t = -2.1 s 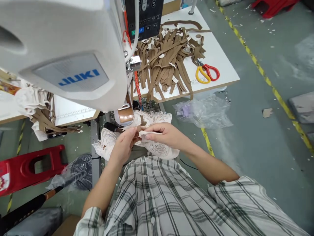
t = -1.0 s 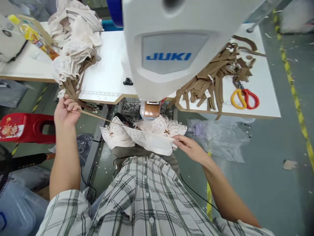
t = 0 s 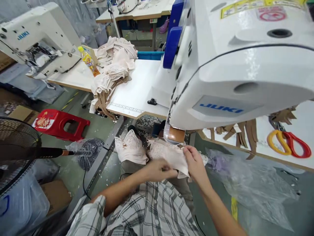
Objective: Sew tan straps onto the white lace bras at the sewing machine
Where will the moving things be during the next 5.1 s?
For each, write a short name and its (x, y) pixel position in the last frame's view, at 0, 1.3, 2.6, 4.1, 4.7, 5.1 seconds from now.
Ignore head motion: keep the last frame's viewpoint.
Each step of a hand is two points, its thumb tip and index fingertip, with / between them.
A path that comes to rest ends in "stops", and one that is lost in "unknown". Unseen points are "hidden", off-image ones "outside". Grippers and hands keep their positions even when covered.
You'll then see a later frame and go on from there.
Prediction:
white lace bra: (169, 157) (165, 147) (171, 154) (179, 151) (182, 152) (169, 137)
tan strap: hidden (182, 150) (182, 167) (188, 158) (185, 141) (183, 128)
left hand: (174, 165)/(172, 162) (171, 153)/(166, 159) (180, 163)/(179, 166) (187, 159)/(179, 161) (169, 145)/(174, 142) unknown
right hand: (182, 148)/(181, 151) (188, 157)/(185, 157) (180, 163)/(177, 168) (188, 161)/(188, 163) (196, 156)/(193, 155) (191, 139)/(203, 142)

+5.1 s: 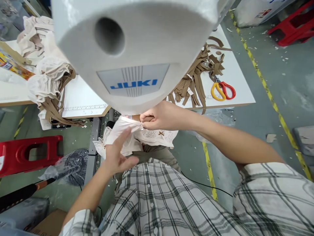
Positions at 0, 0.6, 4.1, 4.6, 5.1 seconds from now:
white lace bra: (125, 133) (124, 128) (166, 148) (180, 134) (155, 129)
white lace bra: (102, 144) (102, 144) (102, 144) (102, 144) (111, 152)
tan strap: (136, 118) (144, 116) hidden hidden hidden
right hand: (147, 125)/(156, 126) (146, 121)/(143, 119) (178, 153)/(172, 157) (227, 137)/(227, 142) (163, 146)/(162, 144)

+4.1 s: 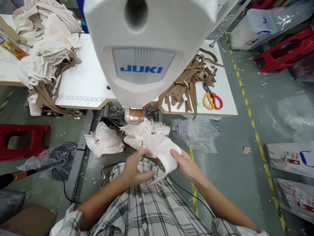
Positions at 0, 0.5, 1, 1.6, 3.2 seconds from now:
white lace bra: (157, 148) (171, 136) (148, 130) stops
white lace bra: (104, 140) (104, 140) (98, 148) (122, 178) (201, 156)
left hand: (156, 169)/(151, 150) (120, 130)/(124, 124) (89, 145)/(85, 144) (135, 148)/(138, 153) (167, 148)/(163, 154)
right hand: (168, 150)/(162, 154) (212, 138)/(211, 144) (155, 144)/(154, 142) (144, 165)/(152, 169) (163, 136)/(152, 128)

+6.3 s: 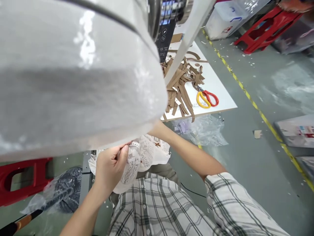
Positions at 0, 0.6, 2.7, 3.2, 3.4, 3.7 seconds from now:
white lace bra: (133, 163) (132, 157) (138, 152) (142, 158) (144, 157) (139, 150)
left hand: (125, 147)/(129, 145) (119, 148)/(124, 144) (137, 151)/(135, 139) (137, 152)/(137, 139) (138, 152)/(137, 139) (134, 153)/(129, 142)

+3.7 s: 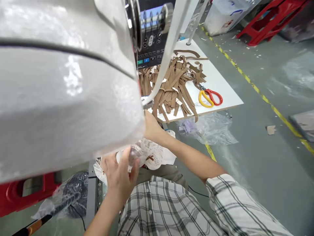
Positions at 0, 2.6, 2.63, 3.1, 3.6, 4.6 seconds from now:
white lace bra: (141, 154) (147, 225) (142, 223) (161, 211) (157, 194) (155, 211)
tan strap: hidden hidden hidden hidden (170, 92) (162, 152)
left hand: (136, 157)/(130, 146) (119, 204)/(117, 191) (115, 200)/(116, 188) unknown

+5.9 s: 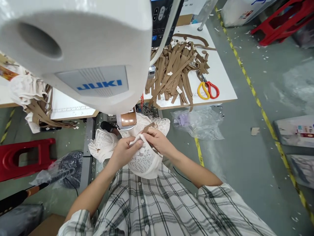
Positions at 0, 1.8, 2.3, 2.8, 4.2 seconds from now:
white lace bra: (144, 157) (129, 139) (129, 139) (131, 137) (132, 133)
tan strap: (149, 129) (117, 127) (116, 126) hidden hidden
left hand: (142, 141)/(139, 150) (124, 122)/(129, 120) (124, 122)/(127, 121) (125, 121)/(129, 120) (116, 124)/(119, 119)

